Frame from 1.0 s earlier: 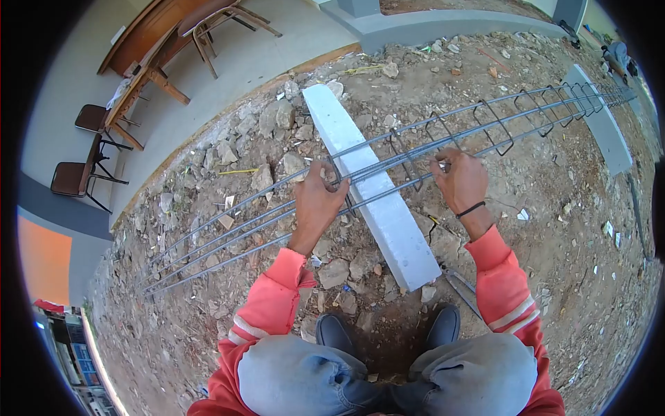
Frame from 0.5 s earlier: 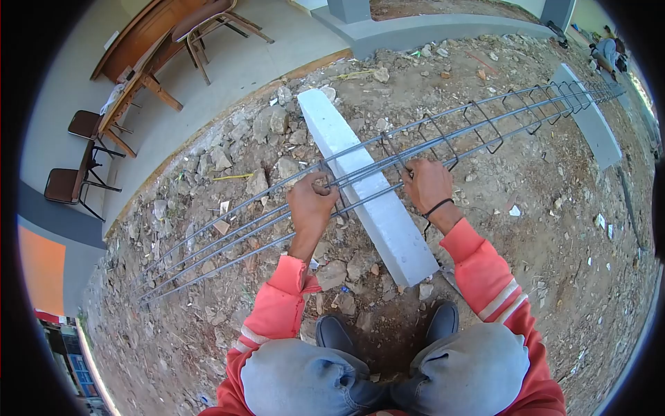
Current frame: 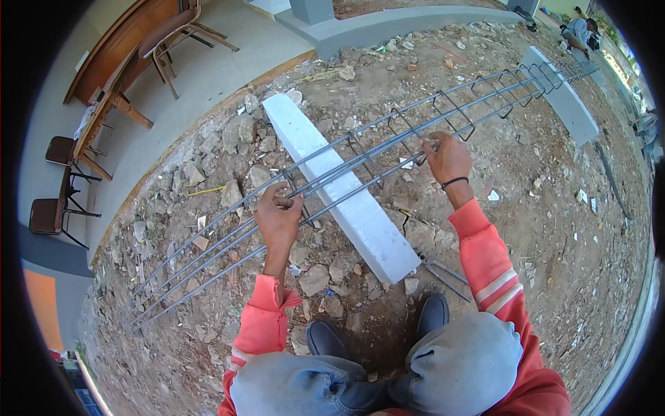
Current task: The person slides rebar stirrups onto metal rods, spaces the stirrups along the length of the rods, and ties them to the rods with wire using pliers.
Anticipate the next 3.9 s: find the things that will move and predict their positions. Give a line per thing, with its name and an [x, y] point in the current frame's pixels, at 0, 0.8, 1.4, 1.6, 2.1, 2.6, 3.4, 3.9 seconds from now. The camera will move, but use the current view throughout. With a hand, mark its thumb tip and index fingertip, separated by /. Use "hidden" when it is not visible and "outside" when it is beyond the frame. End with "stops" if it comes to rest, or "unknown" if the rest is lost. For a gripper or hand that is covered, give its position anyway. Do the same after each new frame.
rectangular rebar stirrup: [296, 199] [290, 201] [296, 195] [300, 198] [303, 200] [297, 205] [315, 201] [315, 201]
rectangular rebar stirrup: [300, 196] [298, 198] [355, 162] [356, 165] [364, 160] [372, 162] [381, 161] [381, 161]
rectangular rebar stirrup: [365, 159] [364, 159] [404, 141] stops
rectangular rebar stirrup: [408, 136] [453, 116] stops
left hand: [299, 198]/[287, 187] [289, 194]/[282, 196] [296, 201]/[287, 194] [293, 201]/[286, 195] [296, 204]/[289, 196] [291, 199]/[282, 193] [305, 49]/[318, 54] [100, 51]/[111, 48]
right hand: [424, 141]/[430, 143] [380, 172]/[385, 170] [368, 179]/[373, 176] [372, 178]/[378, 179] [373, 179]/[379, 177] [383, 177]/[390, 171] [453, 205]/[449, 200] [524, 122]/[515, 133]

